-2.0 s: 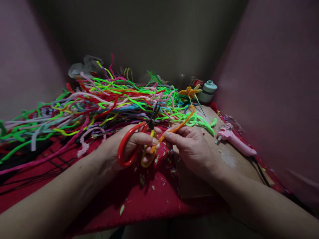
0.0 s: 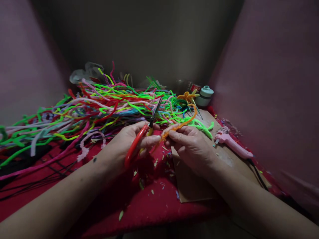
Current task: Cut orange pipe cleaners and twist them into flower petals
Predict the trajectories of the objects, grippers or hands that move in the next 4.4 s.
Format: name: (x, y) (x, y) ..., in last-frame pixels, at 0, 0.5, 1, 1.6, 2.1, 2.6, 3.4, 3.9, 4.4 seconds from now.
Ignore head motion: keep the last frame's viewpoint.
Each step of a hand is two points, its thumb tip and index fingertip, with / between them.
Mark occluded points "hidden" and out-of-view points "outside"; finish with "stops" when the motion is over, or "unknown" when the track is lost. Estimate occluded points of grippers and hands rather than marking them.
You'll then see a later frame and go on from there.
red and yellow handled scissors: hidden (152, 127) (152, 128) (150, 127) (153, 127) (158, 136) (159, 138) (158, 137) (148, 124)
orange pipe cleaner: (187, 122) (197, 109) (194, 105) (187, 121) (187, 121) (200, 122) (197, 124) (196, 125) (191, 127)
right hand: (169, 131)/(168, 134) (166, 137)/(164, 134) (166, 136)/(167, 132) (166, 139)/(170, 137) (168, 137)/(169, 138) (179, 122)/(182, 123) (177, 126)/(181, 127) (176, 128)/(180, 128) (171, 130)/(175, 130)

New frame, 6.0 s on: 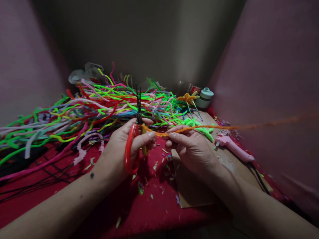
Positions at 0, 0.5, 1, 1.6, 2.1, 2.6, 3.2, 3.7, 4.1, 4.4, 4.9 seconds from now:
red and yellow handled scissors: hidden (137, 124) (141, 124) (155, 138) (155, 137) (155, 138) stops
orange pipe cleaner: (212, 127) (212, 140) (204, 132) (223, 125) (225, 124) (230, 133) (229, 129) (227, 129) (227, 129) (224, 127) (223, 139)
right hand: (170, 134)/(170, 134) (167, 138)/(169, 136) (170, 134)/(171, 132) (174, 133)/(175, 130) (176, 130)/(176, 126) (176, 130)/(179, 125) (176, 133)/(179, 126) (175, 133)/(178, 126) (176, 134)/(178, 126) (176, 135)/(179, 128) (177, 133)/(182, 128)

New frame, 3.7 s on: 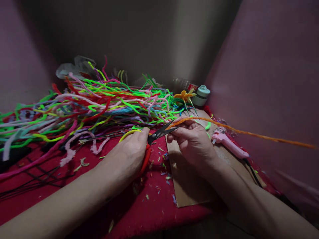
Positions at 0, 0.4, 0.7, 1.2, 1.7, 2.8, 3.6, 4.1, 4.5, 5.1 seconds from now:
red and yellow handled scissors: (152, 137) (152, 139) (152, 139) (153, 139) (140, 123) (150, 146) stops
orange pipe cleaner: (225, 126) (224, 126) (222, 124) (221, 136) (214, 133) (199, 131) (170, 127) (156, 126) (153, 123) (157, 112)
left hand: (143, 148)/(150, 131) (144, 145)/(152, 131) (143, 147)/(150, 130) (145, 148)/(151, 138) (136, 137)/(137, 125) (161, 143)/(160, 139) (138, 114)/(135, 124) (147, 118)/(147, 115) (157, 126)/(156, 124) (151, 105)/(150, 107)
right hand: (172, 131)/(175, 124) (172, 131)/(175, 124) (173, 133)/(175, 125) (174, 131)/(179, 125) (182, 125)/(187, 121) (175, 137)/(177, 133) (173, 119)/(163, 130) (169, 121)/(161, 126) (165, 123)/(159, 124) (168, 109)/(166, 108)

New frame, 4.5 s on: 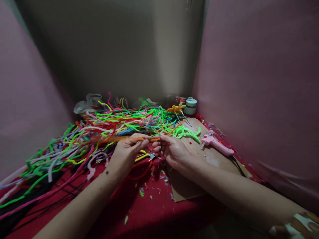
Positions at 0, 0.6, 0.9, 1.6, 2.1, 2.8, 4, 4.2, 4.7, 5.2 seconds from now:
orange pipe cleaner: (149, 139) (150, 130) (150, 134) (154, 133) (146, 131) (145, 129) (144, 132) stops
left hand: (150, 142)/(151, 139) (144, 127)/(144, 128) (152, 134)/(150, 134) (157, 137)/(154, 137) (156, 134)/(154, 136) (154, 135)/(153, 139) (153, 136)/(147, 141) (154, 136)/(148, 142) (153, 138)/(148, 147) (155, 142)/(152, 146)
right hand: (159, 136)/(154, 139) (156, 128)/(156, 126) (153, 132)/(153, 134) (153, 147)/(154, 153) (153, 146)/(150, 150) (153, 144)/(155, 147) (153, 145)/(154, 146) (153, 145)/(154, 147) (152, 146)/(152, 148) (154, 145)/(155, 149)

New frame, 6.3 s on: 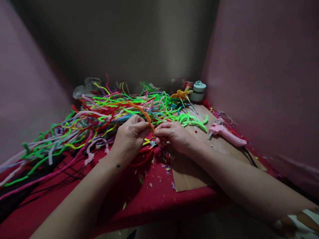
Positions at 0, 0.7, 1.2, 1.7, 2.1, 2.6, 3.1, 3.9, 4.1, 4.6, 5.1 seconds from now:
orange pipe cleaner: (148, 118) (146, 126) (148, 132) (148, 130) (150, 125) (154, 129) (151, 135) (153, 138) (158, 144) (153, 138) (153, 138)
left hand: (153, 128)/(154, 132) (152, 137)/(146, 143) (153, 132)/(153, 130) (155, 135)/(150, 138) (154, 130)/(147, 136) (151, 131)/(151, 134) (151, 135)/(149, 139) (151, 131)/(149, 134) (157, 132)/(156, 132) (152, 131)/(152, 135) (155, 130)/(152, 134)
right hand: (155, 133)/(157, 135) (154, 139)/(154, 145) (153, 135)/(156, 138) (154, 139)/(155, 144) (153, 135)/(153, 141) (152, 137)/(155, 143) (151, 138)/(151, 142) (149, 142)/(150, 146) (150, 140)/(150, 146) (150, 143)/(152, 149) (150, 143)/(153, 150)

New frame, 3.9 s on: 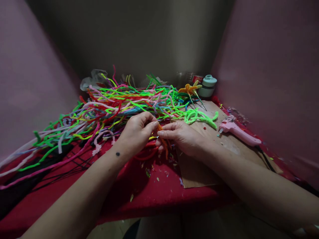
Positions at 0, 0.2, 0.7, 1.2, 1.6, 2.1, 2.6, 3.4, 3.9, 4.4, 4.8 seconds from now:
orange pipe cleaner: (161, 131) (166, 138) (161, 132) (161, 131) (164, 133) (171, 118) (174, 117) (173, 120) (170, 119) (164, 123) (163, 124)
left hand: (160, 124)/(157, 128) (166, 125)/(164, 125) (160, 124)/(160, 129) (163, 123)/(160, 127) (165, 123)/(161, 129) (171, 130)/(166, 134) (173, 132)/(169, 132) (170, 134)/(175, 134) (171, 131)/(174, 131) (161, 129)/(160, 133) (160, 134)/(158, 137)
right hand: (157, 135)/(158, 140) (157, 133)/(158, 140) (157, 137)/(160, 142) (158, 137)/(161, 143) (157, 136)/(159, 139) (167, 120)/(168, 119) (169, 118)/(172, 115) (169, 118)/(173, 116) (170, 124)/(173, 122) (168, 130)/(173, 132) (167, 132)/(166, 136)

